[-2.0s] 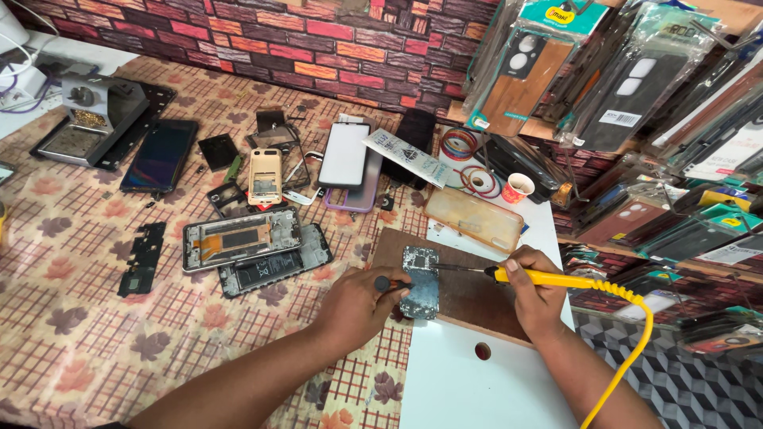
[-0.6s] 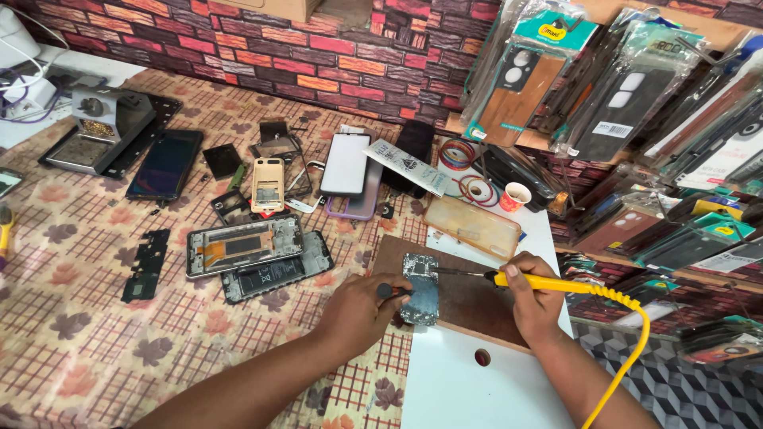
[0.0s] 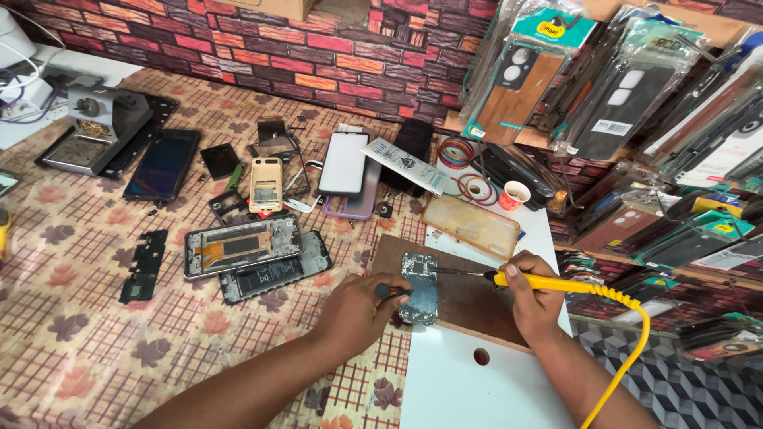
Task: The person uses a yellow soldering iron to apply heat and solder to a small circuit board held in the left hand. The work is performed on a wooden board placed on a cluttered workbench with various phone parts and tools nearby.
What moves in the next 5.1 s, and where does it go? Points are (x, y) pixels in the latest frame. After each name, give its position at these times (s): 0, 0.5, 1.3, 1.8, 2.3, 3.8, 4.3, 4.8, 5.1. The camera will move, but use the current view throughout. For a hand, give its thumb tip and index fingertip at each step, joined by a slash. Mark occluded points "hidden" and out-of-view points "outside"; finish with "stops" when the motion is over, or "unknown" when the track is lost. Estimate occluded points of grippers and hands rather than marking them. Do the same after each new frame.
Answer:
yellow soldering iron: (532, 281) (530, 281) (531, 284) (526, 284) (524, 286) (529, 287) (508, 319) (539, 274) (537, 274)
right hand: (510, 269)/(509, 274) (508, 269)/(506, 274) (509, 270)/(507, 276) (505, 271)/(501, 274) (502, 273)/(501, 279) (508, 273)/(508, 279) (482, 299)/(490, 305) (521, 263)/(521, 268) (518, 263)/(516, 268)

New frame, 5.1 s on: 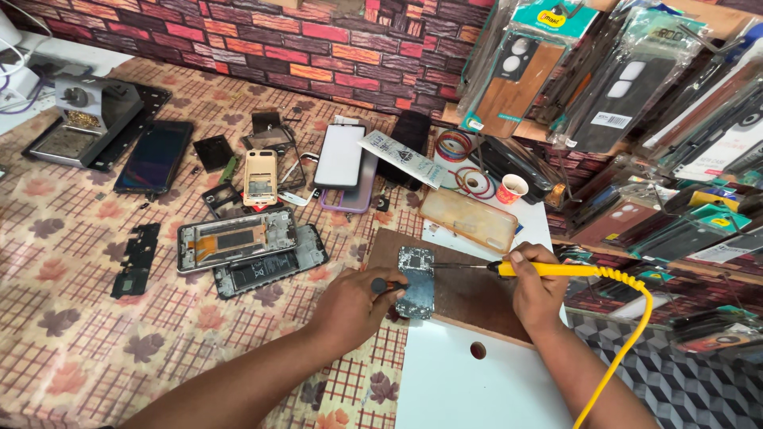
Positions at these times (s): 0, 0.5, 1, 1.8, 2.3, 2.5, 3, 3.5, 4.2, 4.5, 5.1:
yellow soldering iron: (535, 269) (532, 269) (521, 295) (532, 272) (532, 273) (527, 287) (536, 269) (529, 269) (520, 293) (534, 270) (526, 267)
right hand: (517, 258)/(515, 263) (513, 258)/(511, 263) (499, 280)/(500, 286) (513, 260)/(512, 266) (512, 261)/(511, 267) (504, 272)/(505, 279) (519, 256)/(518, 261) (510, 257)/(508, 263) (497, 280)/(498, 285) (513, 256)/(510, 261) (506, 255)/(499, 258)

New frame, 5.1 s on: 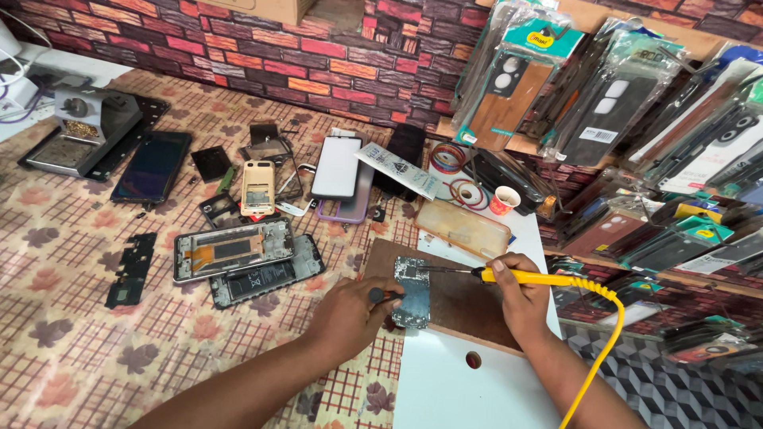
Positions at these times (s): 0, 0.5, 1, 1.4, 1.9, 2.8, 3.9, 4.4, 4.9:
yellow soldering iron: (519, 276) (519, 279) (522, 282) (519, 282) (518, 282) (510, 293) (497, 293) (505, 284) (498, 284)
right hand: (499, 265)/(492, 268) (499, 267)/(494, 271) (502, 271)/(500, 274) (500, 271)/(497, 275) (499, 271)/(496, 275) (488, 282)/(483, 281) (473, 285)/(470, 279) (484, 274)/(479, 271) (475, 279)/(471, 274)

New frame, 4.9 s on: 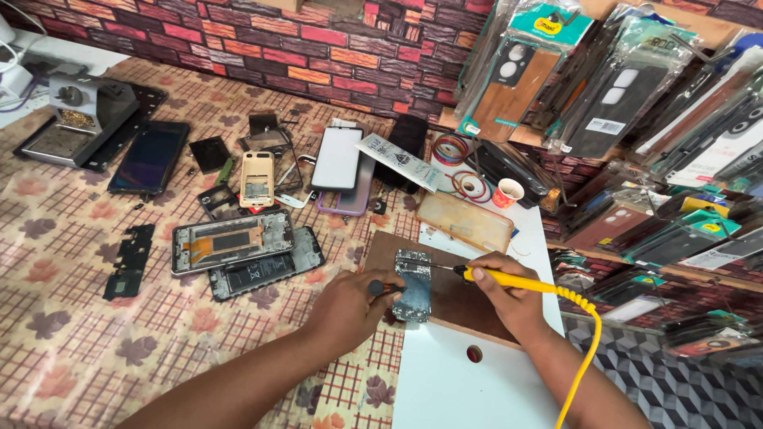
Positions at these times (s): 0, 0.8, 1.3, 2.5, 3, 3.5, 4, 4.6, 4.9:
yellow soldering iron: (500, 278) (496, 281) (494, 281) (502, 283) (501, 281) (486, 309) (514, 277) (513, 279) (502, 300)
right hand: (476, 273)/(472, 267) (472, 276)/(467, 270) (470, 278)/(467, 268) (478, 276)/(476, 269) (479, 275)/(478, 269) (459, 295)/(465, 286) (494, 266)/(491, 265) (492, 268)/(490, 268) (474, 284)/(479, 279)

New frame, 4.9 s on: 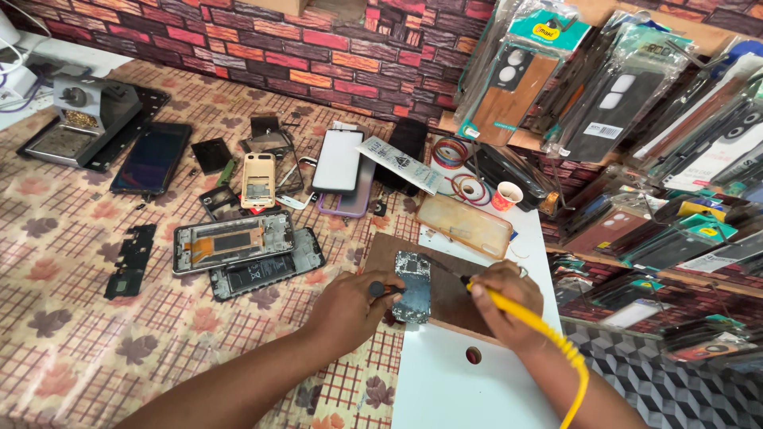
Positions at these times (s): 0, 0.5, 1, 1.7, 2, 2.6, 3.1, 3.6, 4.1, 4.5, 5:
yellow soldering iron: (501, 302) (520, 275) (524, 271) (523, 272) (521, 276) (528, 278) (522, 278) (521, 279) (520, 281) (509, 298) (530, 280)
right hand: (473, 286)/(478, 281) (501, 261)/(497, 261) (505, 260)/(501, 261) (503, 260)/(499, 264) (500, 265)/(496, 268) (507, 264)/(506, 269) (500, 266)/(498, 270) (499, 267)/(497, 270) (497, 270)/(496, 273) (485, 282)/(492, 287) (512, 267)/(512, 274)

